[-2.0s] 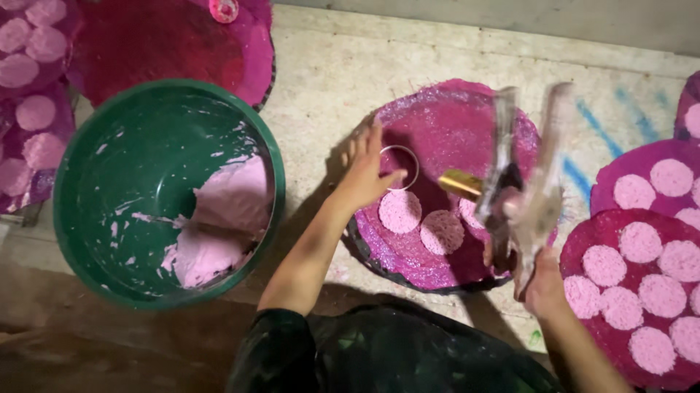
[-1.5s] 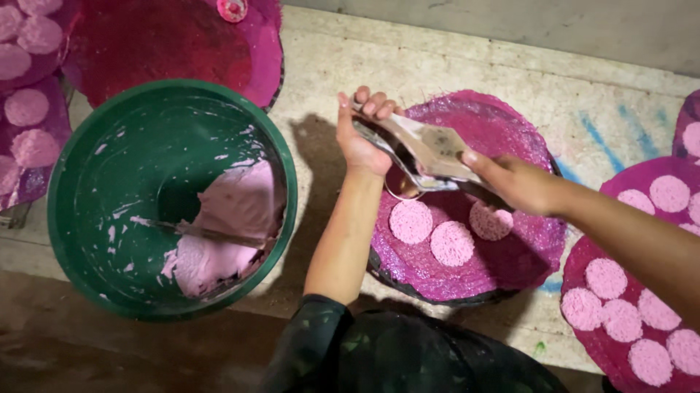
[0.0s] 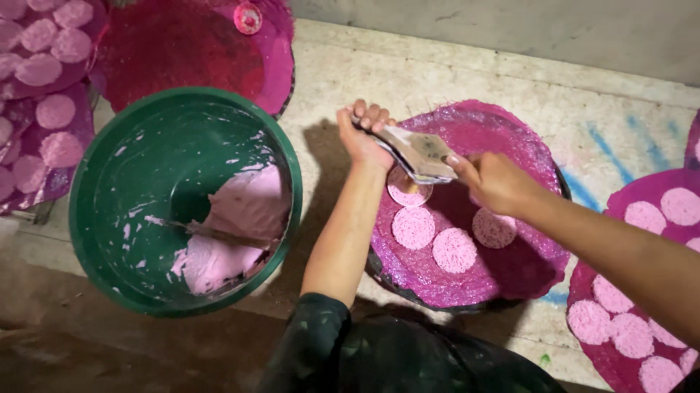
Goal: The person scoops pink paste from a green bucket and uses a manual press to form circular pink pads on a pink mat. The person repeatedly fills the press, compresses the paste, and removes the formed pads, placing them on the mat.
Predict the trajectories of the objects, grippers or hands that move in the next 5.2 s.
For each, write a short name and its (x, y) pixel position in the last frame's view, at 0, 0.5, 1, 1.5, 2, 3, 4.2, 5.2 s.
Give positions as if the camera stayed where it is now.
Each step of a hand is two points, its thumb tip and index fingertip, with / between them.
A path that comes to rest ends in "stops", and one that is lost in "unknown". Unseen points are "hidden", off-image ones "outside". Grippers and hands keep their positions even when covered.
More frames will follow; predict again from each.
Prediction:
wooden hand press with brass nozzle: (421, 156) (457, 157) (560, 194) (612, 242) (463, 350) (152, 279) (6, 211) (52, 217)
white ring mold: (410, 186) (410, 186) (408, 175) (428, 147) (450, 141) stops
paste-covered spatula: (219, 234) (219, 234) (219, 234) (219, 234) (219, 234) (219, 234) (182, 210) (232, 221)
left hand: (351, 104)/(358, 118) (374, 133)/(383, 132) (423, 199)/(398, 149) (443, 173)/(423, 118) outside/(511, 341) (79, 305)/(114, 288) (37, 224)/(6, 204) (79, 222)/(35, 195)
right hand: (450, 159)/(468, 188) (491, 184)/(472, 185) (588, 248)/(538, 230) (630, 296)/(577, 276) outside/(543, 344) (270, 251)/(259, 223) (190, 225)/(183, 208) (226, 239)/(215, 214)

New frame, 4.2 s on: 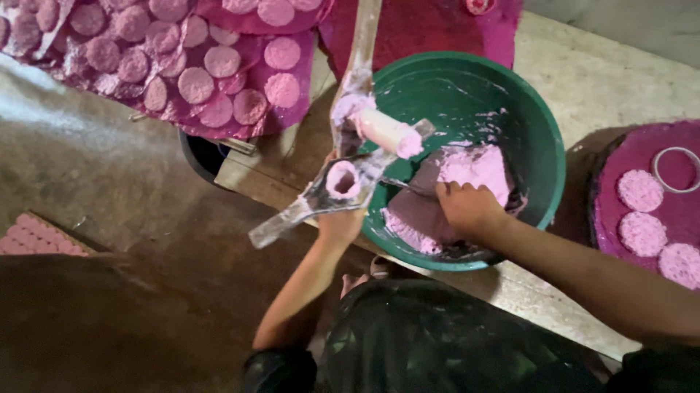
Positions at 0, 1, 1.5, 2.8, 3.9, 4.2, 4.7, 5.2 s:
wooden hand press with brass nozzle: (350, 164) (389, 179) (383, 165) (439, 194) (426, 154) (423, 126) (419, 114) (381, 98)
paste-covered spatula: (421, 189) (467, 212) (462, 246) (550, 223) (570, 198) (468, 161) (459, 169) (468, 178)
left hand: (371, 182)/(351, 158) (410, 189)/(381, 155) (406, 172)/(386, 146) (444, 203)/(450, 189) (439, 174)/(431, 141) (430, 142)/(416, 103) (429, 140)/(419, 98) (389, 130)/(387, 115)
right hand: (451, 209)/(446, 190) (488, 231)/(473, 203) (498, 259)/(455, 241) (504, 234)/(495, 216) (529, 209)/(521, 186) (486, 190)/(480, 146) (478, 199)/(476, 166) (512, 220)/(502, 183)

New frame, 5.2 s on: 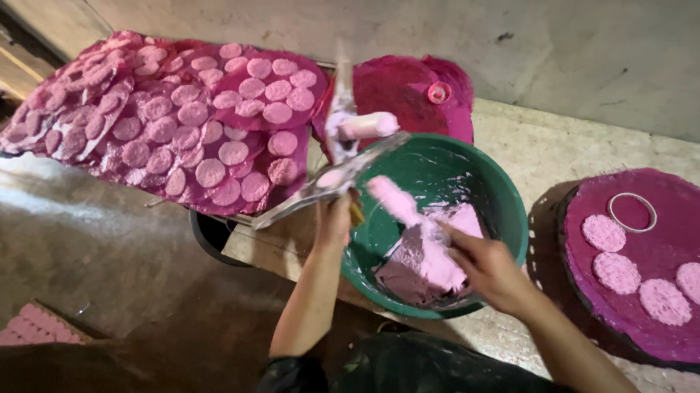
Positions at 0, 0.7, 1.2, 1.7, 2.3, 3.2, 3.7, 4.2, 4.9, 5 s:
wooden hand press with brass nozzle: (340, 164) (531, 313) outside outside outside outside (654, 261) (652, 255) (655, 251) (649, 251)
paste-covered spatula: (424, 224) (442, 253) stops
round tray with pink mat: (643, 262) (643, 262) (643, 262) (618, 265) (630, 261) (683, 252) stops
left hand: (350, 189)/(348, 177) (506, 336)/(515, 298) outside (589, 182)/(567, 169) (558, 274)/(536, 242) (612, 228)/(674, 210) (547, 194)/(564, 199) (549, 194)/(568, 197) (557, 186)/(572, 193) (554, 186)/(569, 192)
right hand: (456, 254)/(443, 223) (652, 342)/(665, 302) outside outside outside outside outside/(691, 315) outside/(689, 288) (699, 268)/(699, 298) (695, 269)/(694, 304)

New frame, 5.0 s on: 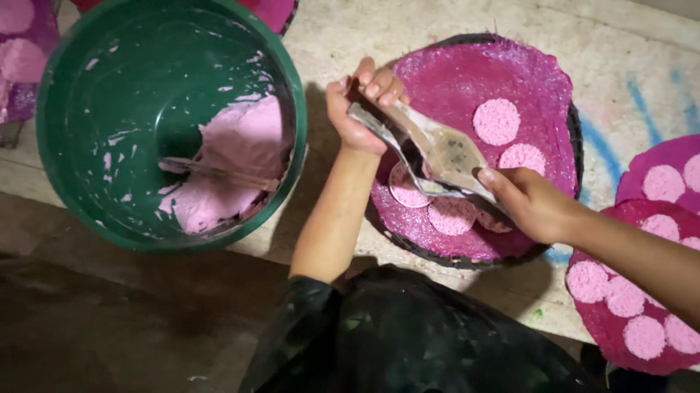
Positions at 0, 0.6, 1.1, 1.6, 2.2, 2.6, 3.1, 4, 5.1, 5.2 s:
wooden hand press with brass nozzle: (443, 156) (528, 164) (606, 202) (598, 214) (481, 164) (496, 160) (482, 163) (502, 153) (608, 193) (609, 194)
white ring mold: (412, 183) (413, 187) (439, 165) (456, 171) stops
left hand: (344, 78)/(362, 86) (407, 204)/(404, 143) (433, 193)/(439, 132) (474, 172)/(461, 102) (383, 77)/(408, 103) (413, 82)/(427, 107) (406, 84)/(419, 107) (431, 110)/(448, 130) (440, 193)/(466, 176) (441, 193)/(466, 173)
right hand: (483, 172)/(487, 206) (572, 212)/(521, 198) (648, 259)/(585, 228) (633, 270)/(559, 241) (517, 177)/(523, 220) (534, 172)/(539, 195) (518, 175)/(519, 202) (543, 167)/(536, 190) (630, 243)/(569, 224) (628, 244)/(569, 225)

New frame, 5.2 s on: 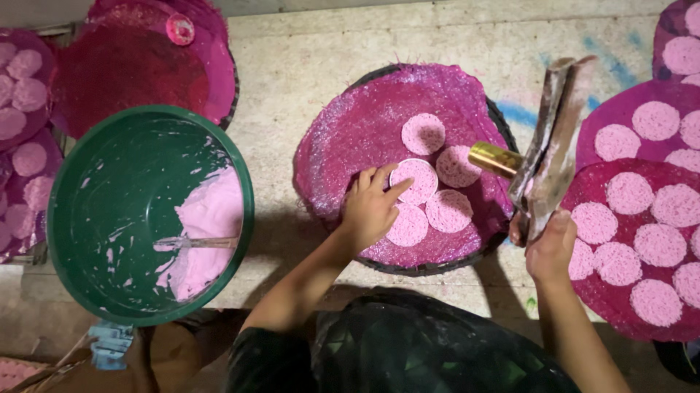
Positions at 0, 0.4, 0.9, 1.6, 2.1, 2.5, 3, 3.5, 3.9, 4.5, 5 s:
wooden hand press with brass nozzle: (540, 169) (546, 175) (550, 182) (482, 205) (478, 209) (466, 225) (362, 236) (314, 238) (329, 233) outside (197, 251)
white ring mold: (413, 181) (413, 181) (412, 183) (358, 150) stops
left hand: (393, 209)/(409, 184) (404, 216)/(420, 190) (424, 208)/(403, 155) (456, 251)/(459, 195) (473, 309)/(470, 284) (417, 319)/(416, 315) (211, 304)/(209, 305) (116, 301)/(135, 301) (117, 317)/(129, 282) outside/(231, 382) (169, 289)/(198, 264)
right hand: (568, 214)/(520, 208) (571, 222)/(521, 213) (573, 228)/(524, 217) (508, 226)/(470, 271) (506, 237)/(471, 292) (501, 257)/(445, 300) (397, 264)/(346, 316) (349, 266)/(303, 318) (365, 263)/(315, 311) outside/(236, 357) (347, 346)/(365, 313)

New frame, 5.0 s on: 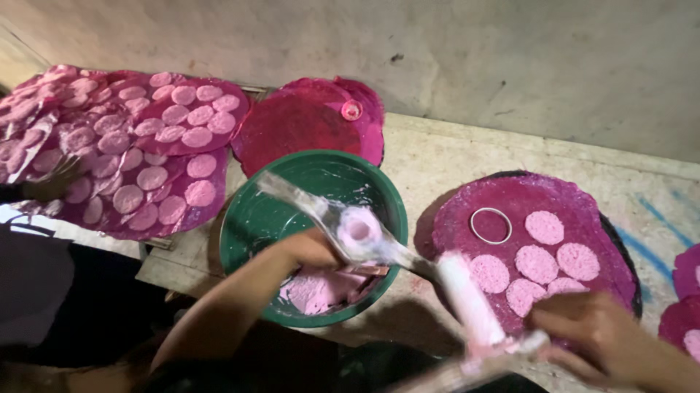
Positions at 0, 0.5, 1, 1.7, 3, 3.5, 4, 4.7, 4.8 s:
wooden hand press with brass nozzle: (394, 257) (400, 250) (374, 247) (201, 223) (221, 201) (221, 198) (230, 191) (299, 225) (299, 227)
paste-covered spatula: (355, 270) (355, 270) (355, 270) (299, 254) (305, 283) (332, 256) (323, 297) (362, 233) (365, 238)
left hand: (353, 282)/(371, 271) (396, 285)/(402, 261) (372, 280)/(374, 260) (229, 241)/(220, 229) (246, 205)/(216, 182) (245, 203)/(218, 183) (251, 194)/(231, 176) (314, 239)/(310, 212) (304, 236)/(301, 212)
right hand: (532, 357)/(540, 337) (485, 251)/(468, 229) (464, 245)/(417, 244) (321, 266)/(314, 250) (311, 292)/(307, 282) (344, 265)/(343, 254) (334, 303)/(322, 295) (327, 245)/(323, 231) (335, 252)/(319, 234)

